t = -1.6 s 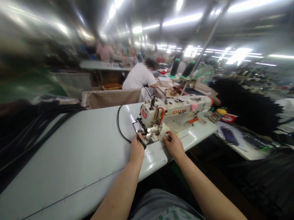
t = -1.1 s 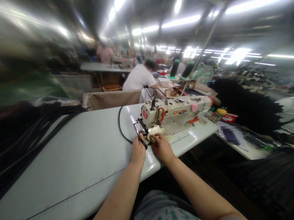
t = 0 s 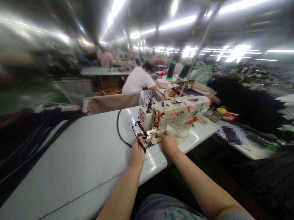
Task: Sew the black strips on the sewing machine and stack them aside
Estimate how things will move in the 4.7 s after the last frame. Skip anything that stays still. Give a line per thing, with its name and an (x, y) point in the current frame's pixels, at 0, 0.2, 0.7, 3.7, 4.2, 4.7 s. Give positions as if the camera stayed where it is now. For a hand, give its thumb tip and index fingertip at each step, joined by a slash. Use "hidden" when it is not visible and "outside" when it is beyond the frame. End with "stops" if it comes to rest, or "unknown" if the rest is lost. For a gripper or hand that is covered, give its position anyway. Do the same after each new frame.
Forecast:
black strip: hidden hidden hidden hidden (287, 177) (257, 172)
pale yellow cloth: (174, 133) (155, 134) (163, 128) (167, 127) stops
thread snips: hidden hidden hidden (260, 168) (293, 183) (257, 178)
right hand: (162, 137)/(158, 135) (159, 145)/(151, 142) (161, 128)/(157, 124) (259, 167)/(267, 170) (270, 169)/(272, 173) (241, 166)/(241, 171)

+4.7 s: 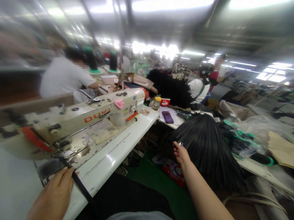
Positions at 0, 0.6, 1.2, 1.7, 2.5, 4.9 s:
black strip: hidden (85, 188) (68, 161) (59, 157) (56, 157) (2, 145)
black strip: (180, 141) (161, 147) (154, 148) (126, 145) (103, 163) (84, 179)
thread snips: (181, 145) (175, 140) (159, 142) (145, 149) (112, 168) (91, 161)
right hand: (172, 141)/(173, 144) (167, 136)/(165, 140) (152, 141)/(152, 143) (122, 158)/(126, 155) (103, 171)/(104, 169) (84, 163)/(84, 161)

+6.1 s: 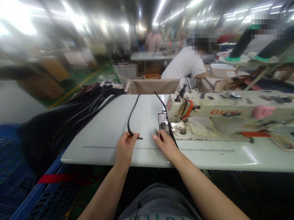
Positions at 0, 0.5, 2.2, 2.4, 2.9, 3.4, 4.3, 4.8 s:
black strip: (132, 112) (126, 113) (90, 119) hidden hidden hidden hidden hidden
black strip: (169, 127) (170, 128) (171, 131) (171, 133) (173, 138) (174, 143) (169, 126) (167, 123)
thread snips: (158, 134) hidden hidden hidden hidden hidden (184, 150) (184, 151)
left hand: (138, 134)/(136, 133) (110, 132)/(111, 129) (70, 142)/(71, 139) (109, 135)/(111, 131) (166, 139)/(172, 133) (166, 139)/(172, 133) (165, 138)/(171, 132) (161, 135)/(171, 129)
right hand: (153, 134)/(155, 139) (176, 148)/(174, 138) (176, 147)/(173, 137) (175, 147)/(174, 137) (174, 147)/(175, 138) (180, 147)/(176, 141) (181, 148)/(177, 145) (181, 148)/(176, 147)

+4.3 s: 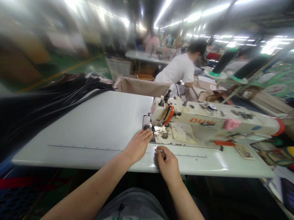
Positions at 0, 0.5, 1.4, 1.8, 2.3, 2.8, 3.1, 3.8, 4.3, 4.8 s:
black strip: (152, 128) (151, 125) (150, 126) (151, 126) (139, 108) (136, 111) (137, 112) (138, 116) (128, 125) (126, 134)
thread snips: (163, 154) (162, 155) (163, 156) (163, 156) (162, 156) (162, 156) (162, 156) (162, 157) (194, 173) outside
left hand: (146, 141)/(153, 135) (143, 137)/(153, 132) (150, 124)/(154, 123) (152, 122)/(155, 121) (148, 126)/(149, 126) (147, 127)/(149, 127) (147, 132)/(149, 131) (151, 138)/(152, 135) (151, 148)/(152, 143) (154, 151)/(152, 147)
right hand: (160, 151)/(156, 149) (160, 152)/(156, 150) (160, 152)/(157, 151) (161, 153)/(157, 152) (160, 153)/(157, 152) (160, 154)/(157, 152) (160, 154)/(156, 152) (160, 154)/(156, 152) (186, 163)/(178, 164) outside

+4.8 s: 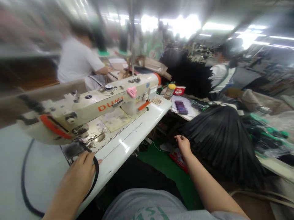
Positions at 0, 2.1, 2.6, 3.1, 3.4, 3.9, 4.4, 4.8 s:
black strip: (25, 193) (95, 174) (101, 171) (106, 168) (110, 167) (101, 156) (82, 144) (77, 140)
black strip: hidden (179, 135) (182, 132) (173, 129) (158, 125) (149, 122) (139, 143) (122, 152)
thread snips: (182, 137) (166, 145) (169, 140) (164, 133) (154, 136) (144, 140) (139, 148) (137, 157)
left hand: (97, 160)/(95, 157) (94, 158)/(95, 153) (95, 157)/(96, 149) (88, 160)/(94, 151) (88, 159)/(95, 149) (90, 157)/(95, 149) stops
right hand: (176, 132)/(175, 137) (160, 142)/(160, 144) (165, 134)/(162, 138) (156, 131)/(155, 132) (146, 135)/(146, 136) (134, 142)/(136, 137) (127, 155)/(129, 152) (127, 166)/(128, 165)

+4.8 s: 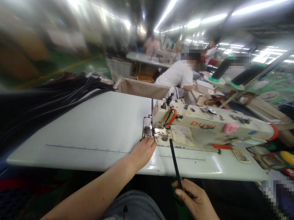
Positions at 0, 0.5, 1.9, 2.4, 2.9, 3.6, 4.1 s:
black strip: (153, 128) (153, 129) (149, 119) (149, 117) (149, 107) (125, 111) (117, 116)
black strip: (176, 169) (172, 166) (154, 150) (155, 150) (156, 149) (155, 140) (154, 135)
thread snips: (190, 194) (182, 187) (160, 164) (160, 162) (164, 161) (141, 146) (134, 141)
left hand: (152, 146)/(155, 144) (151, 140)/(154, 140) (154, 121)/(154, 113) (154, 120)/(154, 118) (151, 113)/(148, 115) (130, 126)/(127, 127) (121, 138)/(119, 137)
right hand: (176, 189)/(173, 187) (174, 180)/(169, 175) (156, 162)/(155, 151) (156, 160)/(155, 150) (160, 160)/(160, 150) (142, 140)/(136, 146) (133, 135)/(130, 143)

